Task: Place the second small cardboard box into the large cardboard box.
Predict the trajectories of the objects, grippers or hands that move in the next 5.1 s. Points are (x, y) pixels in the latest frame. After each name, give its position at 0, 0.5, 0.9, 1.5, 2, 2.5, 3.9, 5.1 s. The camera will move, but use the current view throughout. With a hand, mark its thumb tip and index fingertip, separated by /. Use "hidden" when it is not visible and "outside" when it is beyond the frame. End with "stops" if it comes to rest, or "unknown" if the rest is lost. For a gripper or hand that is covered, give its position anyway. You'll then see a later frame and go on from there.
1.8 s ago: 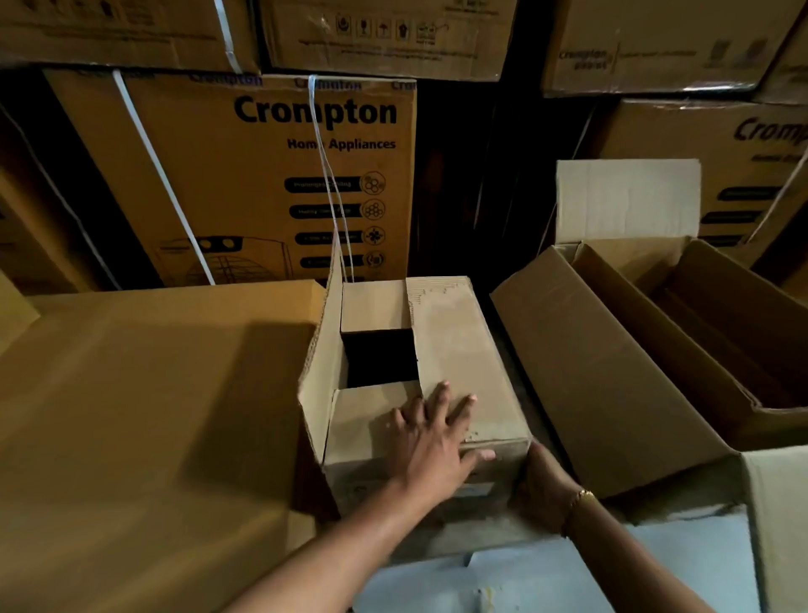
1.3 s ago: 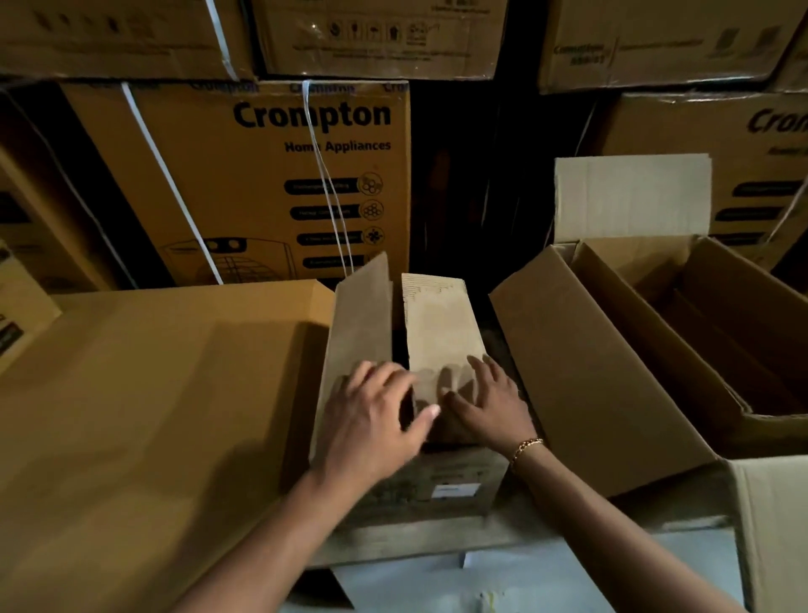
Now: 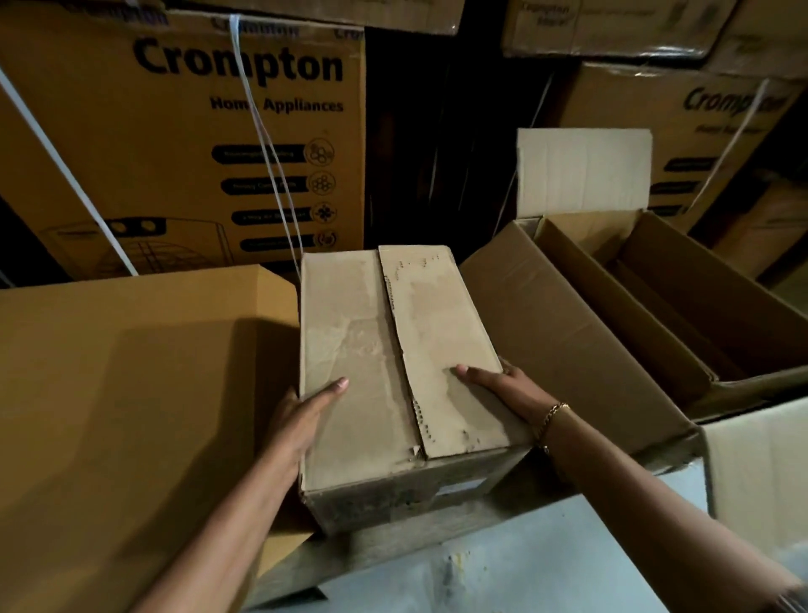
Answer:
cardboard box marked FRAGILE: (407, 379) (749, 132) outside outside outside outside (684, 298) (705, 303)
left hand: (346, 374)/(313, 384) (659, 175)/(582, 171) outside outside/(805, 109) outside/(798, 143) outside/(803, 150) (662, 328)/(629, 303) (633, 322)/(600, 295)
right hand: (457, 370)/(470, 367) outside outside outside outside outside (725, 309)/(720, 284) (749, 312)/(725, 303)

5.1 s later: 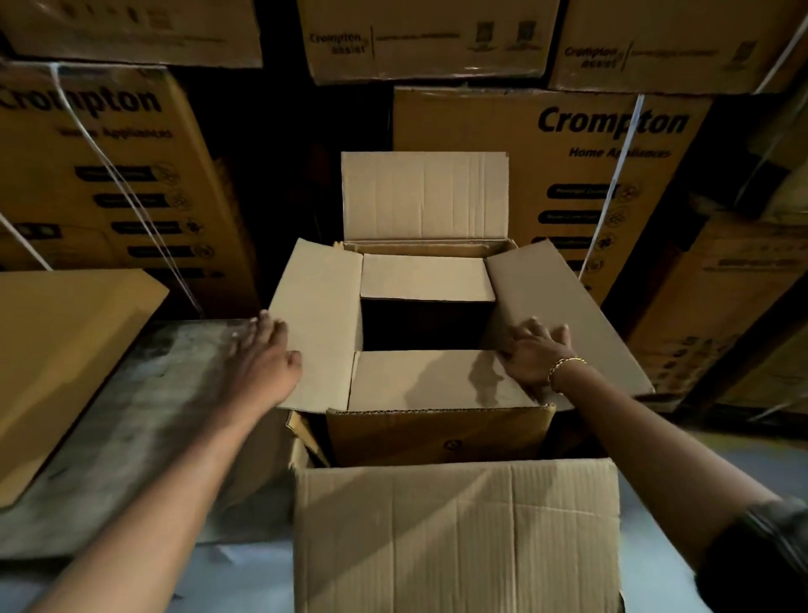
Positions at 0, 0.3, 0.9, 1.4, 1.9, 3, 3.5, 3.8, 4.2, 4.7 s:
cardboard box marked FRAGILE: (429, 339) (431, 335) (430, 375) (428, 358) (424, 353) (416, 334) (419, 329) (424, 340) (428, 354) (389, 360)
left hand: (292, 347)/(278, 315) (311, 347)/(290, 313) (406, 421)/(373, 440) (404, 404)/(377, 395) (391, 280)/(371, 253) (397, 239)/(377, 215) (383, 266)/(370, 235) (378, 287)/(358, 245) (359, 338)/(333, 275) outside
right hand: (501, 356)/(502, 345) (519, 291)/(528, 321) (501, 422)/(511, 419) (492, 399)/(516, 395) (467, 307)/(471, 277) (454, 244)/(462, 220) (466, 281)/(479, 250) (483, 292)/(494, 254) (500, 318)/(519, 268) (161, 305)/(191, 236)

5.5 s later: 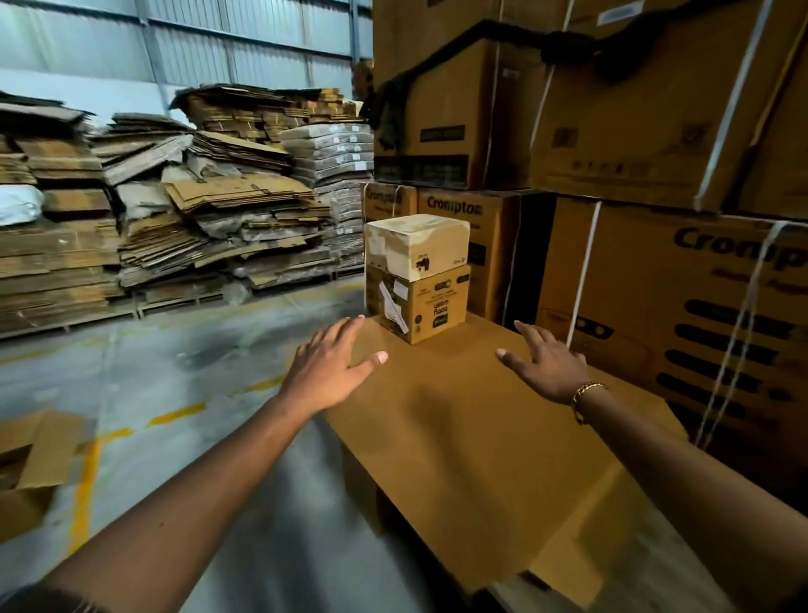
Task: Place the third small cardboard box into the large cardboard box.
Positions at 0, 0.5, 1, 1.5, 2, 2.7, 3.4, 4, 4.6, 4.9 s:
small pale box with torn tape marks: (417, 245) (417, 245) (417, 245) (413, 248) (435, 245) (482, 339) (484, 373) (515, 421) stops
left hand: (384, 351)/(360, 311) (356, 269)/(347, 261) (357, 220)/(361, 230) (375, 217)/(382, 233) (388, 219)/(394, 228) (469, 299)/(466, 288) (455, 327)/(460, 341) (448, 307)/(460, 302) (480, 362)/(479, 376) (483, 367)/(476, 375)
right hand: (496, 346)/(517, 321) (416, 257)/(439, 259) (409, 235)/(428, 251) (411, 227)/(423, 250) (440, 243)/(442, 257) (488, 373)/(473, 376) (476, 351)/(483, 370) (526, 430)/(517, 436) (509, 397)/(531, 428) (515, 400)/(538, 436)

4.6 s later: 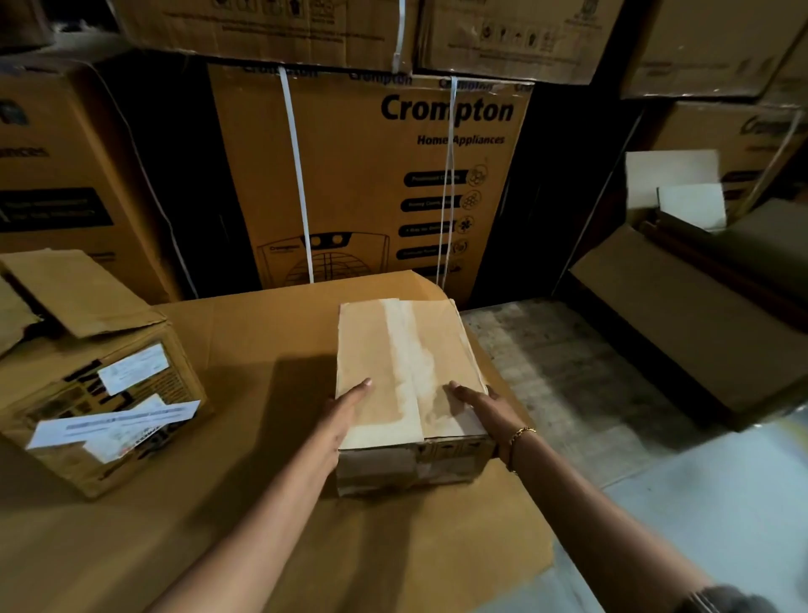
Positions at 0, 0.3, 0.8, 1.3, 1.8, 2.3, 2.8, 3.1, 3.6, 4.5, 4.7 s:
small pale box with torn tape marks: (408, 392) (420, 389) (675, 245) outside outside outside (796, 260) (771, 279) (746, 307) (790, 287) (798, 280)
left hand: (374, 376)/(355, 390) (388, 380)/(352, 391) (651, 284)/(603, 289) outside outside outside (800, 270)/(734, 262) (768, 286)/(733, 276) (753, 309)/(722, 289) (772, 280)/(761, 272) (773, 269)/(762, 263)
right hand: (448, 384)/(469, 390) (462, 382)/(477, 390) (749, 293)/(730, 274) outside outside outside outside (802, 284)/(802, 286) (776, 312)/(755, 297) outside/(789, 247) outside/(807, 242)

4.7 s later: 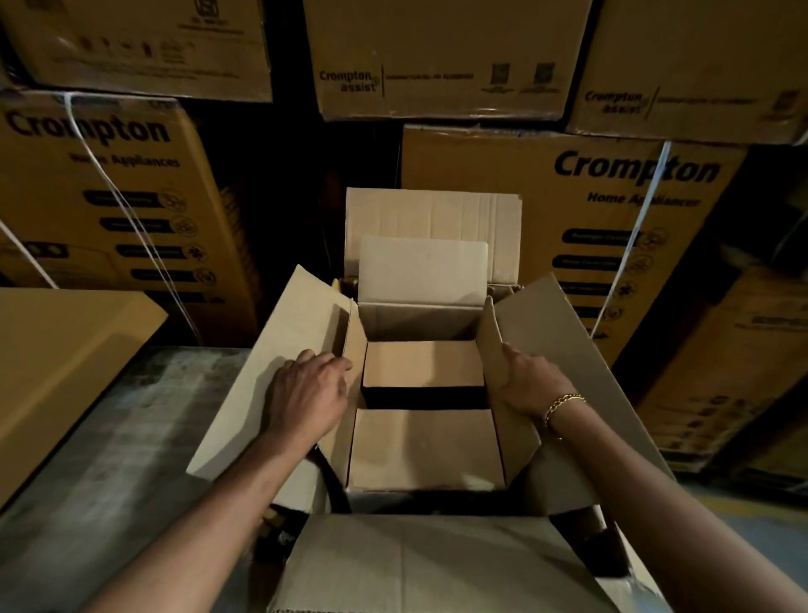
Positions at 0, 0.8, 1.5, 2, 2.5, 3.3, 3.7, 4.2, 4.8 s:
small pale box with torn tape marks: (423, 407) (419, 415) (426, 423) (428, 430) (423, 420) (424, 423) (426, 423) (421, 416) (426, 415)
left hand: (340, 378)/(349, 366) (368, 417)/(362, 395) (364, 432)/(358, 404) (368, 464)/(368, 419) (379, 461)/(370, 437) (369, 437)/(369, 404) (370, 415)/(369, 371) (374, 367)/(362, 321) (365, 364)/(363, 321)
right hand: (498, 386)/(504, 349) (442, 440)/(454, 417) (452, 455)/(469, 472) (455, 488)/(464, 484) (419, 468)/(411, 443) (500, 448)/(494, 434) (490, 428)/(496, 426) (454, 396)/(454, 382) (447, 376)/(449, 358)

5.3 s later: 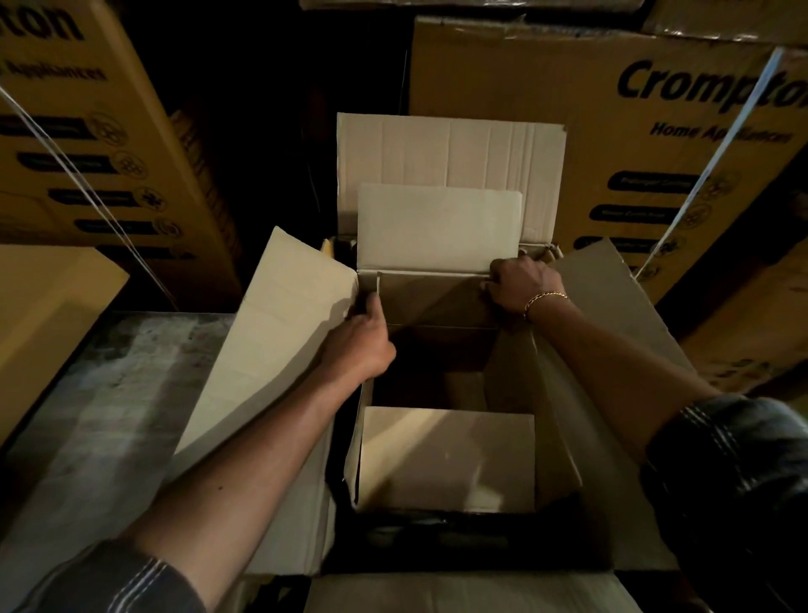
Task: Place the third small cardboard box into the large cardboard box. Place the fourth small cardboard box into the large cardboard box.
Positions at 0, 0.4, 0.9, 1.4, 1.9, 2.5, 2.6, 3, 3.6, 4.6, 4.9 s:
small pale box with torn tape marks: (444, 402) (446, 399) (443, 414) (454, 424) (454, 419) (453, 451) (453, 451) hidden hidden hidden hidden
left hand: (380, 342)/(374, 293) (381, 340)/(373, 283) (392, 359)/(367, 298) (383, 391)/(367, 324) (408, 383)/(377, 322) (215, 389)/(172, 287) (48, 408)/outside unknown
right hand: (485, 283)/(498, 281) (477, 302)/(483, 278) (482, 474)/(469, 453) (503, 519)/(493, 502) (505, 477)/(497, 421) (392, 358)/(409, 266) (253, 348)/(292, 241) outside outside outside outside

